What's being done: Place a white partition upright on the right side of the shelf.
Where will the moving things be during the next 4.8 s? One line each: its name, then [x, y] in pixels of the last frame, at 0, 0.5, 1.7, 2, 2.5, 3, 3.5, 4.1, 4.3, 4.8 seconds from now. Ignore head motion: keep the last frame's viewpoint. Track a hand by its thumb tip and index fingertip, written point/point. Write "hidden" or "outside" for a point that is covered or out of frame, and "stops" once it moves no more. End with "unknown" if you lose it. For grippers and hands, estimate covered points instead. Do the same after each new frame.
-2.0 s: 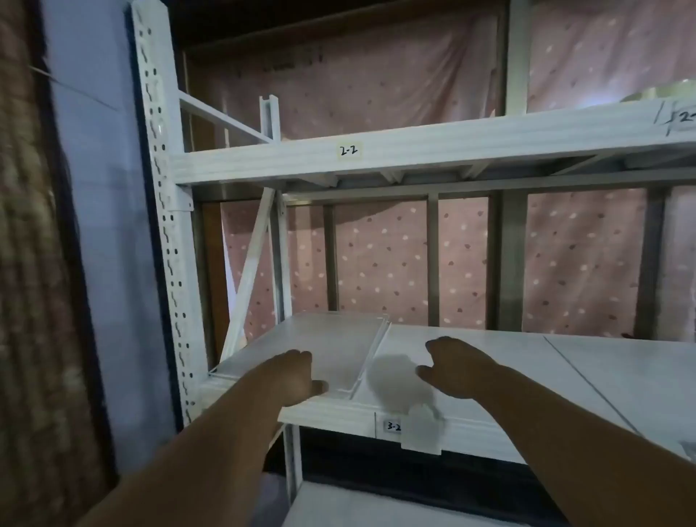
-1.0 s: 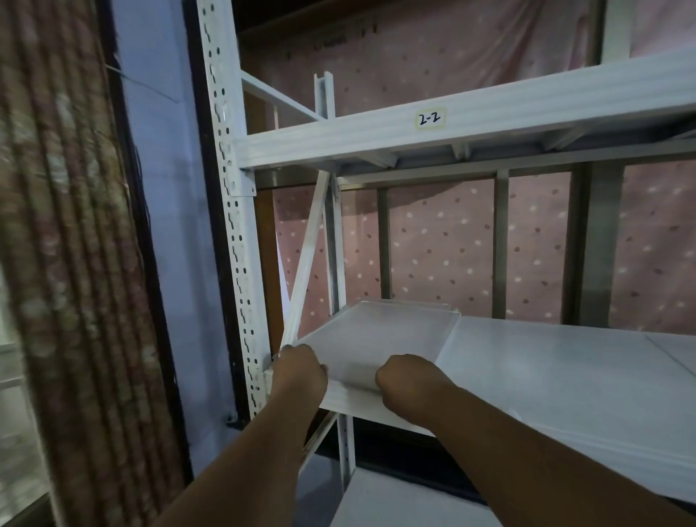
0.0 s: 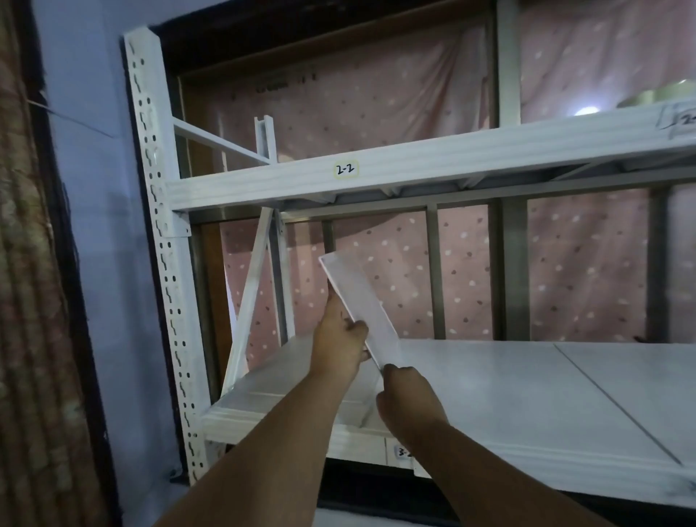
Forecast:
translucent white partition panel: [364, 310] [439, 295] outside outside outside outside outside outside outside outside
left hand: [366, 324]/[344, 281] [448, 303]/[425, 255] outside outside outside outside outside outside outside outside
right hand: [394, 389]/[383, 383] [473, 374]/[461, 375] outside outside outside outside outside outside outside outside

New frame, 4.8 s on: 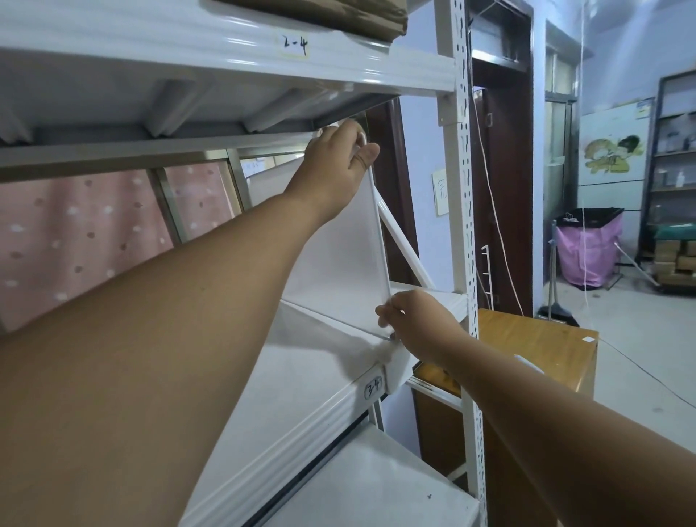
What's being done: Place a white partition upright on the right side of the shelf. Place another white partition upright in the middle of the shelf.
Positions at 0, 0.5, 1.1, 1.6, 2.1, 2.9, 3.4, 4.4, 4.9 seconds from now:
translucent white partition panel: [332, 244] [332, 253] [321, 253] [307, 253] [248, 295] stops
left hand: [373, 143]/[359, 150] [377, 158]/[364, 165] [374, 164]/[362, 166] [326, 192]/[297, 158] outside unknown
right hand: [380, 303]/[383, 326] [380, 313]/[383, 334] [382, 320]/[389, 339] [372, 309]/[390, 312] [203, 393]/[223, 375] unknown

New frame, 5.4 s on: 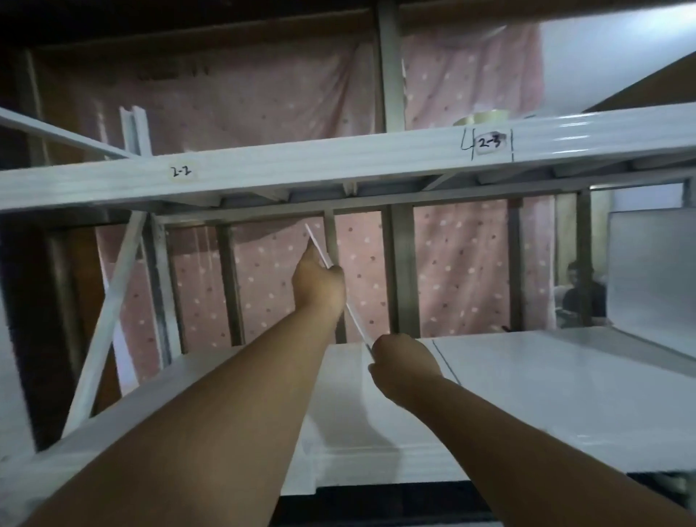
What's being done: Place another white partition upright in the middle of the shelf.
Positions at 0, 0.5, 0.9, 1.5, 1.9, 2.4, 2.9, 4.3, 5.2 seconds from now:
translucent white partition panel: [343, 293] [477, 314] [493, 320] [487, 310] [492, 305] [491, 303] [487, 308] [484, 296] [481, 297]
left hand: [333, 266]/[324, 242] [489, 258]/[475, 222] [523, 264]/[507, 226] [516, 264]/[504, 226] [524, 263]/[512, 227] [526, 256]/[516, 227] [523, 263]/[510, 225] [538, 292]/[528, 234] [549, 287]/[513, 245]
right hand: [378, 359]/[380, 357] [532, 378]/[544, 384] [559, 396]/[566, 413] [552, 391]/[557, 404] [556, 392]/[562, 405] [544, 391]/[552, 399] [561, 398]/[557, 407] [555, 411]/[570, 423] [521, 396]/[570, 408]

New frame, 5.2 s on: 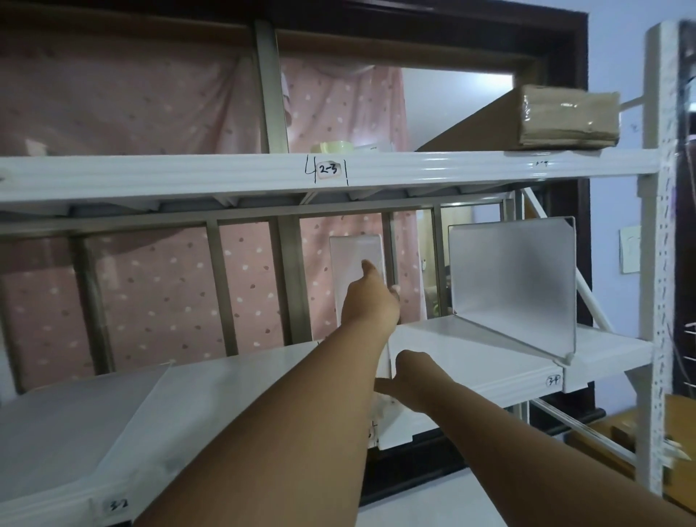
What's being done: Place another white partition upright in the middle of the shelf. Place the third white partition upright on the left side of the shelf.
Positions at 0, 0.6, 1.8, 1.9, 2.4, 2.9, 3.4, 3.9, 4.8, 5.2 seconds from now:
translucent white partition panel: [361, 299] [340, 313] stops
translucent white partition panel: [71, 424] [71, 424] outside outside outside [94, 345] [116, 343] [109, 346] [136, 344] [131, 346]
left hand: [384, 287]/[360, 254] [230, 336]/[227, 344] outside outside outside [118, 337]/[94, 291] [129, 350]/[111, 295] [136, 342]/[114, 284] [146, 350]/[133, 294] [142, 357]/[119, 295]
right hand: [369, 378]/[400, 381] [321, 377]/[329, 370] [38, 522]/[70, 477] [35, 519]/[70, 478] [30, 475]/[56, 464] [129, 439]/[156, 443] [145, 444]/[164, 458] [139, 440]/[152, 456] [150, 441]/[165, 454] [138, 474]/[157, 459]

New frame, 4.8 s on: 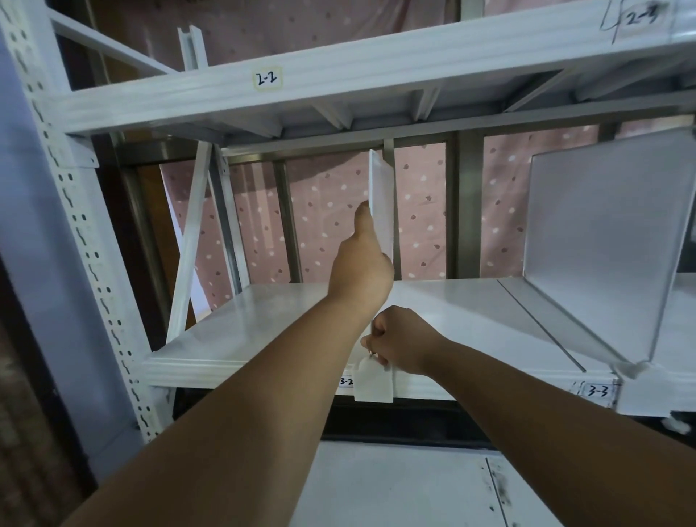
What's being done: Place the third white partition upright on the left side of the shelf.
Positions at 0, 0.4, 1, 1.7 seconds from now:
left hand: [374, 255]/[363, 199] [371, 261]/[352, 199] [378, 265]/[348, 203] [364, 225]/[369, 248]
right hand: [369, 337]/[381, 351] [363, 362]/[376, 354] [366, 359]/[381, 363] [376, 360]/[385, 366]

